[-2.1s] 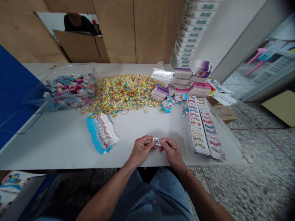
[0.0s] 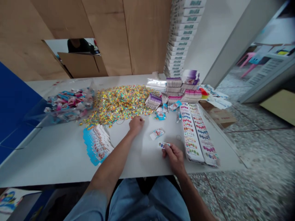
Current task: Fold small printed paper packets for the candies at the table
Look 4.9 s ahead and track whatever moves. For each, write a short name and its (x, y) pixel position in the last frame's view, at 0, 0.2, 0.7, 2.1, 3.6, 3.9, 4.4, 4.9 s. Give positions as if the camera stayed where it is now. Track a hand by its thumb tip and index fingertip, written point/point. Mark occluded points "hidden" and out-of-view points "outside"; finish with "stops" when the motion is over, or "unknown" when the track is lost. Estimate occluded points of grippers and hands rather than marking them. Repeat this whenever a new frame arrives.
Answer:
colorful printed sticker sheet: (163, 145) (161, 143) (163, 150) (158, 142) (155, 147) stops
small blue and white paper packet: (157, 134) (157, 134) (157, 134) (152, 143) (153, 148) stops
small yellow wrapped candy: (143, 120) (149, 130) hidden (158, 138) (155, 145) (154, 146) stops
left hand: (143, 121)/(143, 121) (148, 130)/(148, 130) (162, 149)/(166, 150) (150, 149)/(152, 146) (154, 152)/(154, 146) stops
right hand: (165, 145)/(163, 150) (165, 142)/(162, 146) (166, 147)/(162, 151) (162, 136)/(159, 141) (156, 146)/(156, 148) (155, 146)/(153, 146) (156, 146)/(154, 148) (156, 145)/(155, 148)

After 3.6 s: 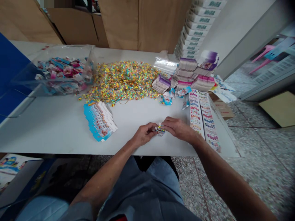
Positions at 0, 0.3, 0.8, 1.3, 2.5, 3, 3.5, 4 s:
left hand: (158, 133)/(158, 129) (158, 133)/(159, 129) (157, 133)/(159, 129) (158, 133)/(159, 129) (160, 127)/(160, 128) (161, 128)/(160, 127) stops

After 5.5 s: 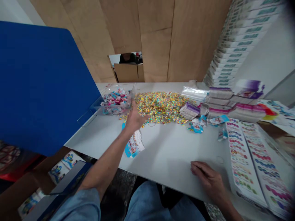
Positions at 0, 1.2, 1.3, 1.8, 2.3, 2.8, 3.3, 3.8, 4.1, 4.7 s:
colorful printed sticker sheet: hidden (273, 158) (281, 156) (207, 160) (191, 159) (193, 165) (186, 162) (182, 164) (186, 161) (192, 156)
left hand: (154, 117)/(146, 104) (181, 149)/(179, 148) (186, 149)/(182, 143) (204, 164)/(201, 169) (190, 158)/(189, 156) (192, 170)/(193, 169) (188, 160)/(182, 150) (183, 161)/(184, 160) (186, 161)/(182, 153) (192, 127)/(193, 127)
right hand: (194, 167)/(191, 164) (280, 145)/(279, 145) outside (220, 147)/(220, 138) (196, 162)/(192, 156) (197, 158)/(196, 154) (195, 163)/(189, 160) (190, 167)/(186, 164) (190, 165)/(186, 157) (197, 158)/(193, 158)

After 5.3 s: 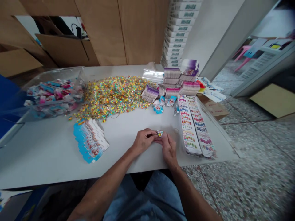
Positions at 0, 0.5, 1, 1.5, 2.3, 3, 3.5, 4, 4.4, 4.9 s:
colorful printed sticker sheet: (159, 134) (160, 140) (165, 140) (143, 140) (141, 141) (143, 142) (144, 142) (143, 143) hidden hidden
small yellow wrapped candy: (159, 134) (158, 141) (163, 142) (141, 142) (139, 143) hidden hidden hidden hidden hidden
small blue and white paper packet: (177, 109) (175, 112) (154, 122) (140, 141) (139, 144) (141, 144) (141, 143) (141, 142) stops
left hand: (157, 136)/(159, 137) (174, 116)/(171, 113) (156, 122)/(156, 124) (143, 140)/(148, 136) (141, 140)/(147, 140) (142, 140)/(146, 142) (142, 140)/(146, 142) (142, 139)/(145, 142) (141, 141)/(146, 140) (140, 140)/(144, 139)
right hand: (162, 133)/(157, 133) (161, 140)/(158, 141) (167, 140)/(163, 138) (145, 141)/(141, 138) (143, 140)/(137, 137) (148, 143)/(142, 141) (146, 142)/(144, 140) (146, 141)/(144, 144) (145, 140)/(149, 137) (145, 139)/(147, 140)

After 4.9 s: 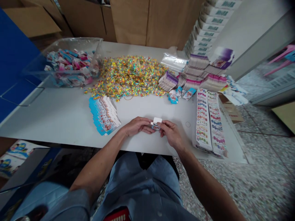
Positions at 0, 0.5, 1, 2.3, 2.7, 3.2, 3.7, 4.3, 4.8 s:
colorful printed sticker sheet: hidden hidden hidden hidden hidden hidden hidden (215, 120) (223, 114)
left hand: (153, 123)/(156, 124) (157, 124)/(157, 124) (158, 126)/(157, 124) (156, 126)/(158, 124) (155, 129)/(158, 127) (150, 131)/(155, 129) (138, 102)/(134, 96) (151, 120)/(151, 120) (166, 122)/(160, 107)
right hand: (158, 123)/(158, 126) (161, 122)/(159, 125) (159, 125)/(158, 123) (160, 126)/(157, 125) (160, 131)/(157, 129) (161, 131)/(157, 126) (159, 136)/(154, 134) (215, 116)/(213, 108) (244, 106)/(245, 105)

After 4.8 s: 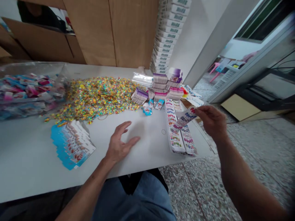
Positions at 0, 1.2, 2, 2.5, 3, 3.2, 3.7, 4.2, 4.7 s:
colorful printed sticker sheet: (184, 120) (135, 145) (138, 148) (136, 149) (140, 145) (139, 146) (141, 142) (143, 141) (145, 138)
small yellow wrapped candy: hidden hidden hidden hidden hidden hidden hidden (127, 132) (133, 135)
left hand: (140, 138)/(133, 125) (134, 150)/(132, 148) (135, 151)/(138, 153) (134, 149)/(135, 148) (134, 138)/(135, 141) (130, 117)/(132, 117) (135, 115)/(136, 117) (124, 136)/(127, 135) (140, 142)/(145, 141)
right hand: (194, 112)/(195, 111) (140, 141)/(140, 140) (141, 144)/(139, 146) (137, 152)/(134, 153) (142, 145)/(140, 147) (142, 145)/(140, 146) (144, 143)/(142, 144) (146, 142)/(143, 142) (145, 140)/(143, 138)

